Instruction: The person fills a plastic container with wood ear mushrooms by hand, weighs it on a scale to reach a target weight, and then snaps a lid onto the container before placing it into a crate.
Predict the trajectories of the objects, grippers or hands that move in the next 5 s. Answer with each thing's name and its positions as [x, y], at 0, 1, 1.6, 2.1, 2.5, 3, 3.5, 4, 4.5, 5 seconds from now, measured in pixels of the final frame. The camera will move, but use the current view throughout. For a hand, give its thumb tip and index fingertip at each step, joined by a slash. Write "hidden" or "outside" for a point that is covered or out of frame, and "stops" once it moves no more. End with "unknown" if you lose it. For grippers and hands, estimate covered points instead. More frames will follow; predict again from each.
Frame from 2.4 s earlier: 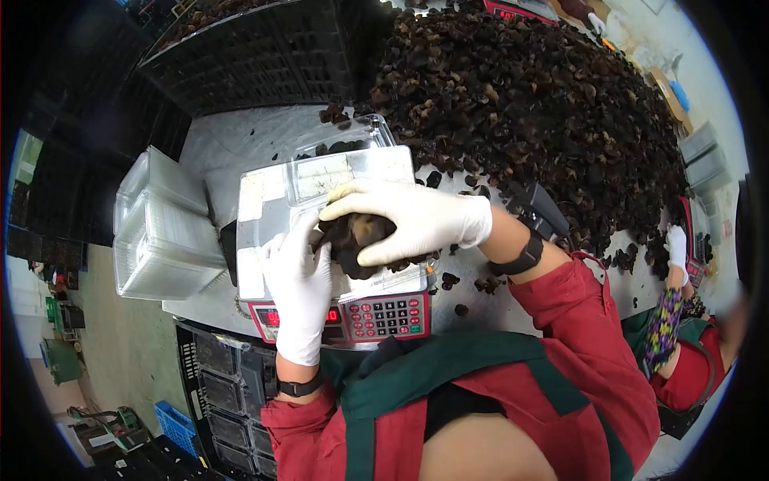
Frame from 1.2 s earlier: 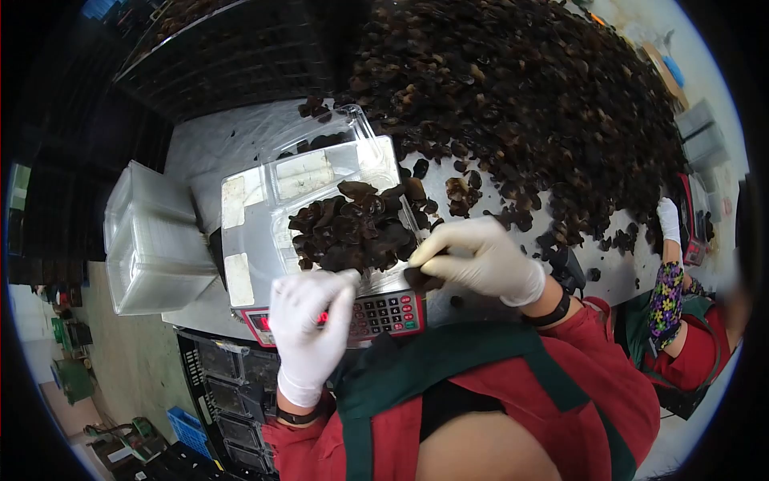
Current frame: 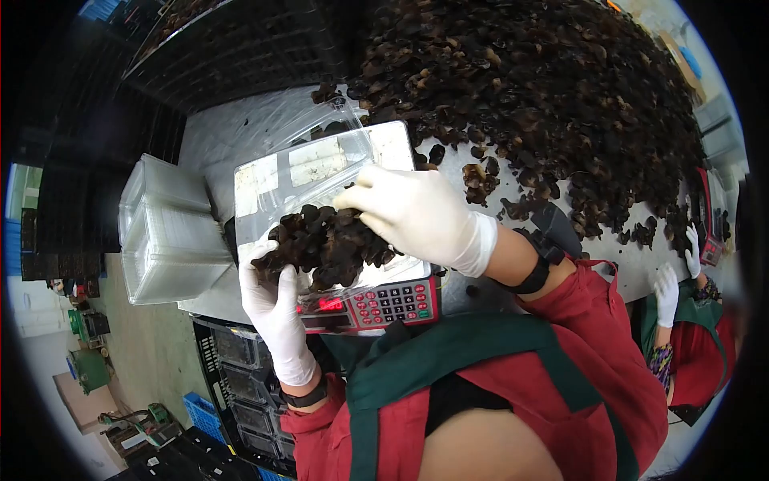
clear plastic clamshell container: [322, 234] [341, 230] [345, 231] [343, 235] [330, 232] [335, 229] [347, 211] [358, 217] [347, 221] [344, 222]
handful of wood ear mushrooms: hidden hidden hidden hidden hidden hidden hidden hidden [441, 79] [501, 101]
left hand: [290, 267]/[270, 245] [319, 287]/[328, 258] [288, 241]/[287, 199] [307, 286]/[278, 233] [293, 259]/[286, 248] [291, 261]/[273, 238] [347, 248]/[359, 224] [354, 243]/[357, 238] [324, 249]/[329, 236] [311, 259]/[317, 246]
right hand: [365, 214]/[343, 206] [522, 220]/[515, 222] [603, 335]/[600, 330] [548, 279]/[541, 261] [361, 249]/[355, 238] [394, 243]/[384, 246] [374, 245]/[376, 234] [428, 159]/[425, 148] [445, 91]/[435, 77] [502, 85]/[491, 88]

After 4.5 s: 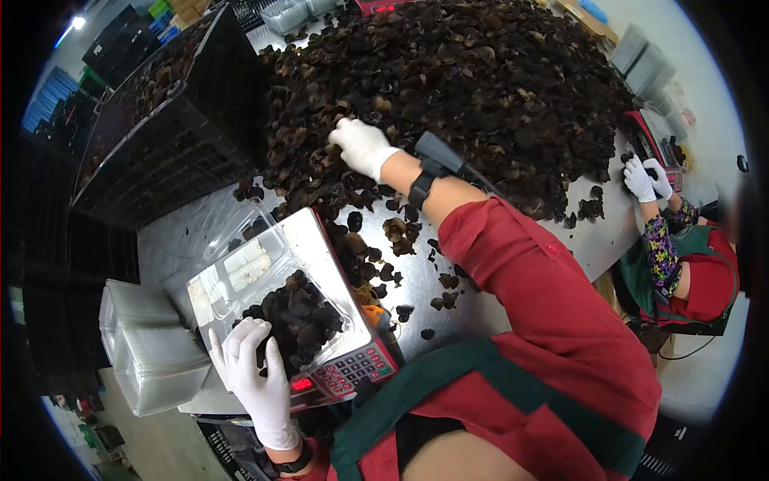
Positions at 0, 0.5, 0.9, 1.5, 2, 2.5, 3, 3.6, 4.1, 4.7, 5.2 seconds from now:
clear plastic clamshell container: [288, 307] [287, 307] [287, 307] [287, 307] [287, 307] [288, 306] [284, 316] [318, 327] [327, 340] [268, 442] hidden
handful of wood ear mushrooms: [340, 142] [391, 149] [318, 230] [360, 239] [415, 236] [392, 242] hidden hidden hidden hidden hidden
left hand: [269, 342]/[267, 331] [262, 351]/[262, 341] [252, 362]/[249, 351] [226, 369]/[214, 355] [196, 336]/[188, 320] [209, 281]/[187, 262] [262, 395]/[256, 374] [304, 402]/[258, 379] [310, 422]/[274, 396] [264, 469]/[261, 470] [190, 432]/[174, 439]
right hand: [346, 152]/[334, 142] [387, 134]/[378, 141] [323, 230]/[320, 231] [340, 229]/[331, 227] [410, 215]/[394, 211] [383, 243]/[379, 230] [339, 313]/[324, 277] [376, 331]/[341, 288] [370, 359]/[330, 316] [344, 391]/[312, 365] [384, 356]/[357, 336]

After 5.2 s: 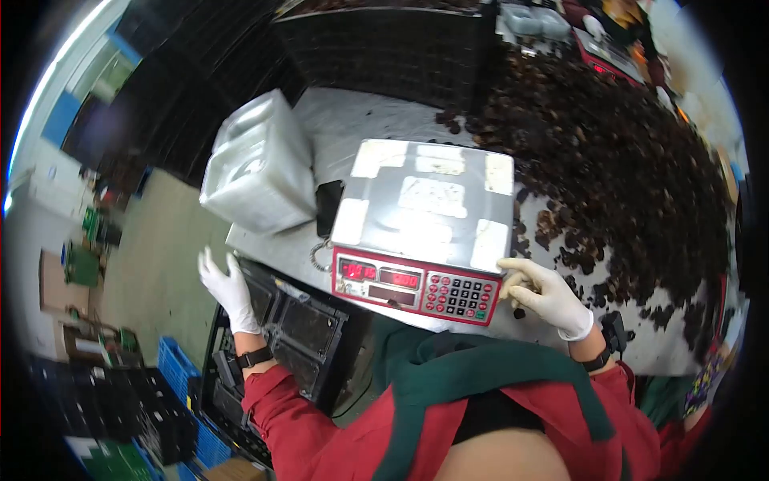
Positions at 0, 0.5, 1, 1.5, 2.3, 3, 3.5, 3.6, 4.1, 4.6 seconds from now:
clear plastic clamshell container: hidden hidden [416, 201] [452, 205] [428, 223] [444, 207] [452, 218] [451, 217] [457, 213] [459, 218]
handful of wood ear mushrooms: hidden hidden hidden hidden [599, 174] [436, 235] [481, 225] stops
handful of wood ear mushrooms: hidden hidden hidden hidden hidden hidden hidden hidden [556, 172] [602, 176]
left hand: [232, 258]/[209, 252] [244, 177]/[238, 166] [418, 248]/[425, 240] [471, 264]/[486, 243] [403, 249]/[398, 224] [438, 247]/[411, 205] [435, 246]/[415, 208] [434, 247]/[414, 209] [440, 239]/[422, 204] [439, 244]/[432, 208]
right hand: [513, 291]/[500, 265] [553, 301]/[542, 282] [590, 207]/[604, 167] [577, 186]/[579, 151] [610, 156]/[601, 155] [450, 237]/[444, 206] [583, 175]/[591, 152] [583, 176]/[588, 166] [552, 185]/[552, 159] [600, 152]/[591, 150]

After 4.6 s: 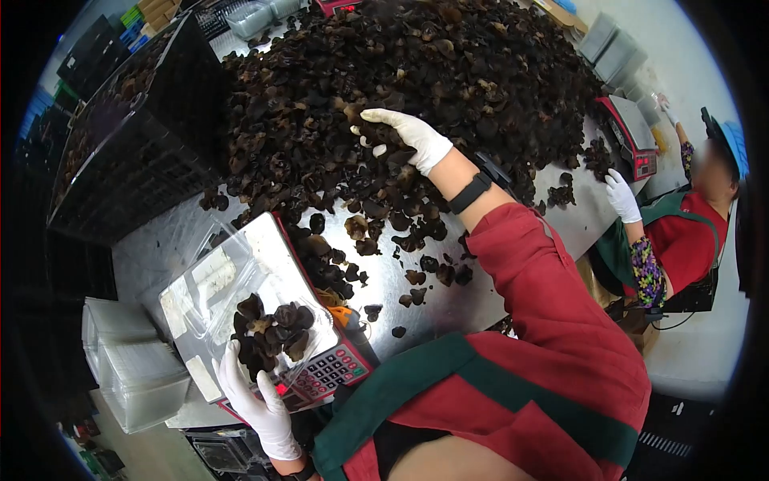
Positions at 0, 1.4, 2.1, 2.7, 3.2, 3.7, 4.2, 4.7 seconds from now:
handful of wood ear mushrooms: [382, 138] [279, 322] hidden hidden hidden hidden hidden hidden
wood ear mushroom piece: hidden hidden hidden [336, 176] [407, 202] [422, 341] [467, 331] [477, 325]
left hand: [259, 371]/[228, 348] [255, 363]/[221, 325] [284, 354]/[263, 315] [283, 355]/[263, 317] [288, 368]/[260, 333] [415, 350]/[416, 341] [435, 344]/[437, 330] [469, 325]/[482, 307]
right hand: [364, 114]/[354, 118] [305, 296]/[291, 292] [305, 207]/[278, 172] [346, 173]/[327, 168] [408, 179]/[378, 198] [405, 326]/[394, 360] [426, 310]/[434, 340] [443, 311]/[431, 315]

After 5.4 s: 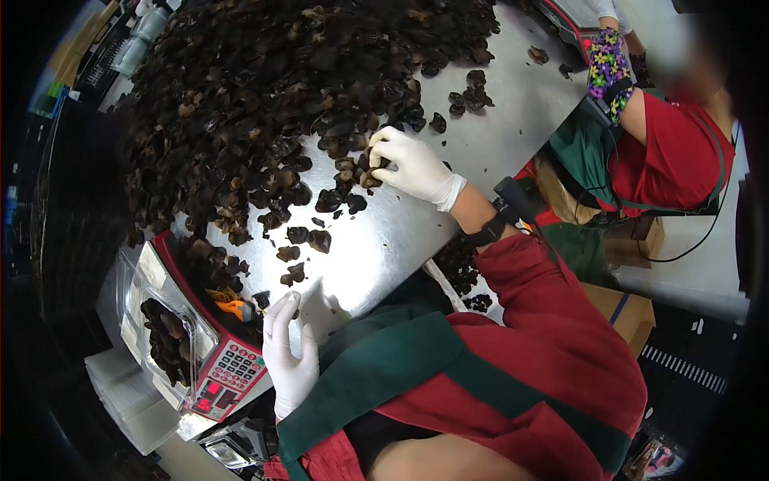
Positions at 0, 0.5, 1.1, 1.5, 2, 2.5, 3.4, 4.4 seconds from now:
small bunch of wood ear mushrooms: [377, 166] [375, 162] [326, 267] [405, 201] [282, 191] [259, 199] [142, 340] [149, 314]
left hand: [302, 330]/[295, 297] [288, 342]/[281, 315] [314, 286]/[302, 260] [347, 275]/[333, 239] [349, 321]/[352, 293] [208, 402]/[200, 382] [157, 395]/[129, 380] [127, 353]/[105, 344]
right hand: [379, 174]/[377, 164] [375, 169]/[363, 160] [320, 280]/[316, 270] [386, 189]/[387, 192] [281, 194]/[270, 176] [250, 197]/[235, 201] [157, 339]/[128, 321] [152, 306]/[141, 305]

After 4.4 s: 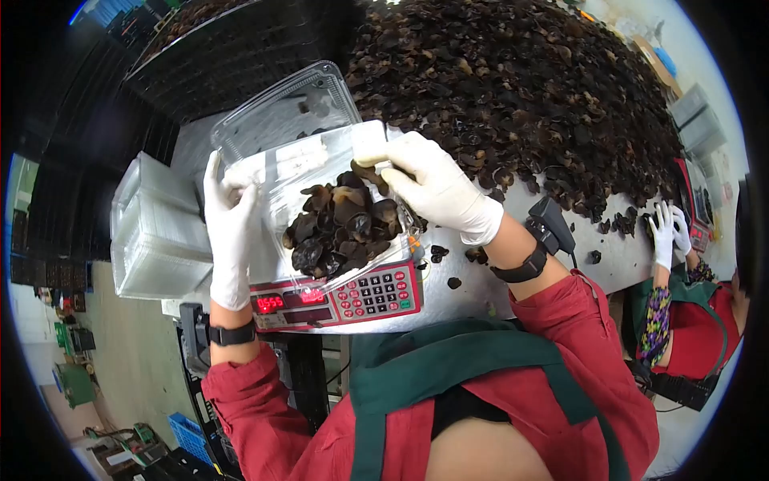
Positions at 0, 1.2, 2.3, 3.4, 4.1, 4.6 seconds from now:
clear plastic clamshell container: [340, 216] [332, 224] [371, 211] [284, 206] [342, 221] [327, 222]
brown wood ear mushroom piece: hidden hidden [581, 290] [602, 314] [596, 266] hidden
left hand: [254, 187]/[224, 156] [278, 284]/[266, 252] [343, 283]/[350, 246] [237, 151]/[233, 135] [285, 281]/[276, 249] [290, 282]/[266, 248]
right hand: [388, 175]/[368, 163] [409, 209]/[397, 197] [499, 267]/[491, 268] [582, 314]/[580, 305] [593, 257]/[583, 255] [394, 220]/[405, 237]

